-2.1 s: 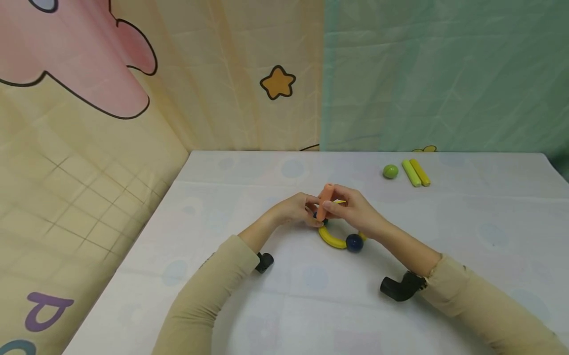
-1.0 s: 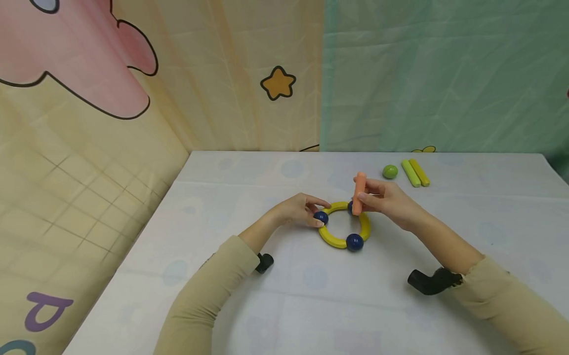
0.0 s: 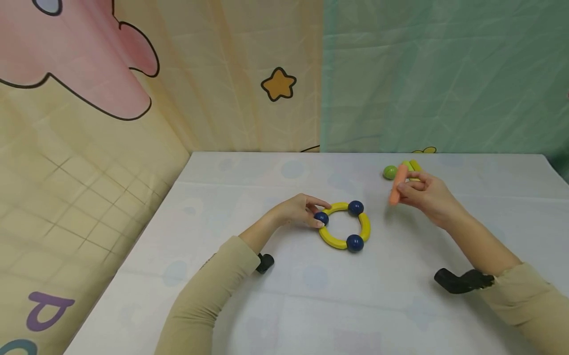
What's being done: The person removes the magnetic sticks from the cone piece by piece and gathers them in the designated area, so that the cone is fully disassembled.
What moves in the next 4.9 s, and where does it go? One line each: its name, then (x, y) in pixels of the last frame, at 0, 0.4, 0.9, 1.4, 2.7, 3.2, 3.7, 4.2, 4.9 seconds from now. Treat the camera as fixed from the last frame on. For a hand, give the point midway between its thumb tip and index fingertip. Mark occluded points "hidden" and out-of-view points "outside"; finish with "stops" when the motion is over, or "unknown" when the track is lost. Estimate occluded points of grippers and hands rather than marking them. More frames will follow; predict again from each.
orange straight magnetic stick: (398, 184) (417, 178) (441, 172) hidden (430, 172) stops
left hand: (325, 218) (325, 217) (326, 217) (326, 217) (326, 218) (326, 217) (325, 219) (325, 227) (337, 244)
right hand: (398, 180) (418, 174) (441, 168) unknown

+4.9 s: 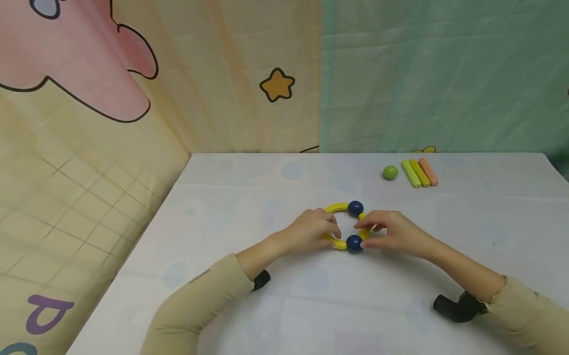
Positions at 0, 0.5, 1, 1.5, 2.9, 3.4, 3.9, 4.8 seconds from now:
dark blue magnetic ball: (354, 244) (354, 243) (355, 243) (356, 243) (389, 228) (386, 215) (376, 216) (349, 220)
dark blue magnetic ball: (356, 208) (356, 208) (355, 208) (357, 207) (347, 218) (346, 217) (337, 221) (312, 231)
dark blue magnetic ball: hidden hidden (322, 216) (324, 217) (311, 226) (308, 232) (304, 239) (281, 257)
yellow curved magnetic stick: (365, 228) (365, 225) (365, 225) (367, 224) (368, 215) (366, 209) (355, 211) (329, 218)
yellow curved magnetic stick: (336, 207) (336, 207) (336, 207) (336, 207) (326, 215) (326, 218) (317, 224) (292, 237)
yellow curved magnetic stick: (334, 242) (335, 242) (335, 242) (334, 244) (312, 255) (316, 260) (306, 265) (286, 284)
left hand: (337, 245) (338, 247) (337, 246) (336, 249) (314, 260) (324, 260) (335, 214) (328, 219)
right hand: (358, 237) (348, 244) (349, 245) (350, 244) (385, 235) (383, 216) (372, 218) (345, 221)

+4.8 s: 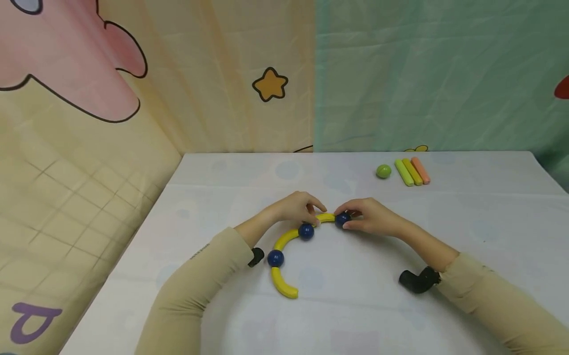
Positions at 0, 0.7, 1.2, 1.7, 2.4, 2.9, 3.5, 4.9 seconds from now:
dark blue magnetic ball: (343, 220) (343, 220) (362, 207) (383, 196) (392, 185) stops
left hand: (322, 219) (321, 220) (321, 221) (321, 222) (321, 222) (321, 222) (318, 221) (295, 235)
right hand: (339, 221) (339, 222) (359, 209) (379, 194) (389, 183) (389, 183) (389, 179) (323, 216)

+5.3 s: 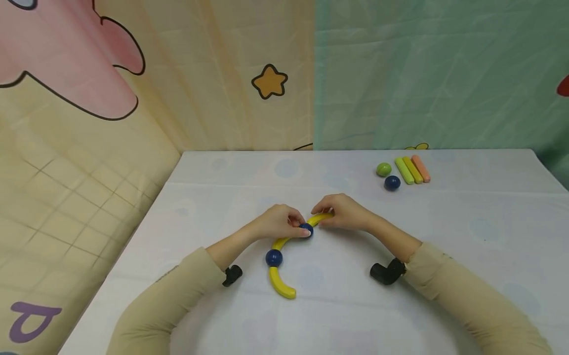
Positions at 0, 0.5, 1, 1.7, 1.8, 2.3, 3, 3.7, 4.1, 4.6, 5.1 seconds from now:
yellow curved magnetic stick: (320, 217) (321, 220) (327, 220) (350, 194) (350, 191) (339, 176) (334, 171) stops
left hand: (304, 233) (305, 233) (306, 233) (304, 234) (304, 234) (305, 234) (305, 233) (302, 234) (294, 236) (286, 239) (287, 239)
right hand: (315, 220) (318, 223) (325, 223) (347, 195) (346, 191) (338, 176) (333, 170) (335, 172) (335, 184) (320, 212) (302, 230)

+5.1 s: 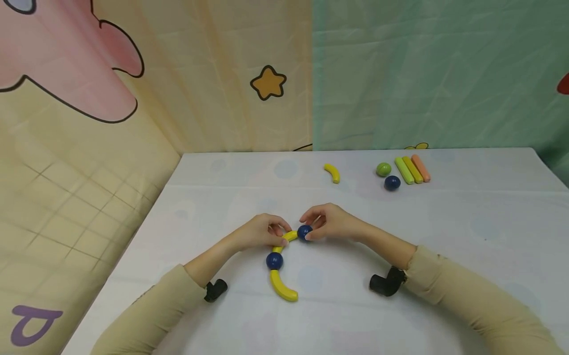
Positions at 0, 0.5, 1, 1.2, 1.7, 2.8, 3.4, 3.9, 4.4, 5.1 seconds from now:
dark blue magnetic ball: (305, 233) (309, 229) (317, 225) (318, 225) (319, 225) (334, 219) (363, 194) (376, 179) (375, 177) (371, 177)
dark blue magnetic ball: (275, 261) (280, 257) (287, 251) stops
yellow curved magnetic stick: (285, 239) (290, 235) (297, 230) stops
yellow curved magnetic stick: (280, 288) (286, 284) (294, 278) stops
left hand: (287, 240) (292, 237) (299, 232) stops
right hand: (302, 231) (305, 230) (311, 228) (312, 227) (313, 226) (330, 219) (359, 194) (371, 179) stops

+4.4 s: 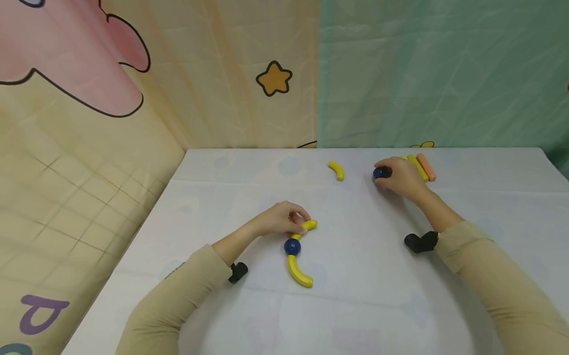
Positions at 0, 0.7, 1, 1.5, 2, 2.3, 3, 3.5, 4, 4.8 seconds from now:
dark blue magnetic ball: (293, 247) (292, 247) (293, 247) (292, 247) (292, 247) (292, 247) (292, 244) (294, 236) (297, 229) (298, 231)
yellow curved magnetic stick: (304, 227) (303, 227) (304, 227) (304, 227) (305, 226) (305, 227) (304, 227) (311, 227) (320, 231) (322, 234)
yellow curved magnetic stick: (297, 273) (297, 274) (297, 273) (298, 273) (297, 273) (297, 273) (293, 272) (286, 262) (280, 249) (280, 249)
left hand: (305, 230) (305, 229) (305, 229) (305, 229) (301, 229) (295, 234) (295, 242) (298, 238) (299, 232) (302, 232)
right hand: (376, 174) (377, 173) (376, 173) (376, 173) (370, 177) (350, 189) (301, 229) (306, 230) (311, 233) (314, 235)

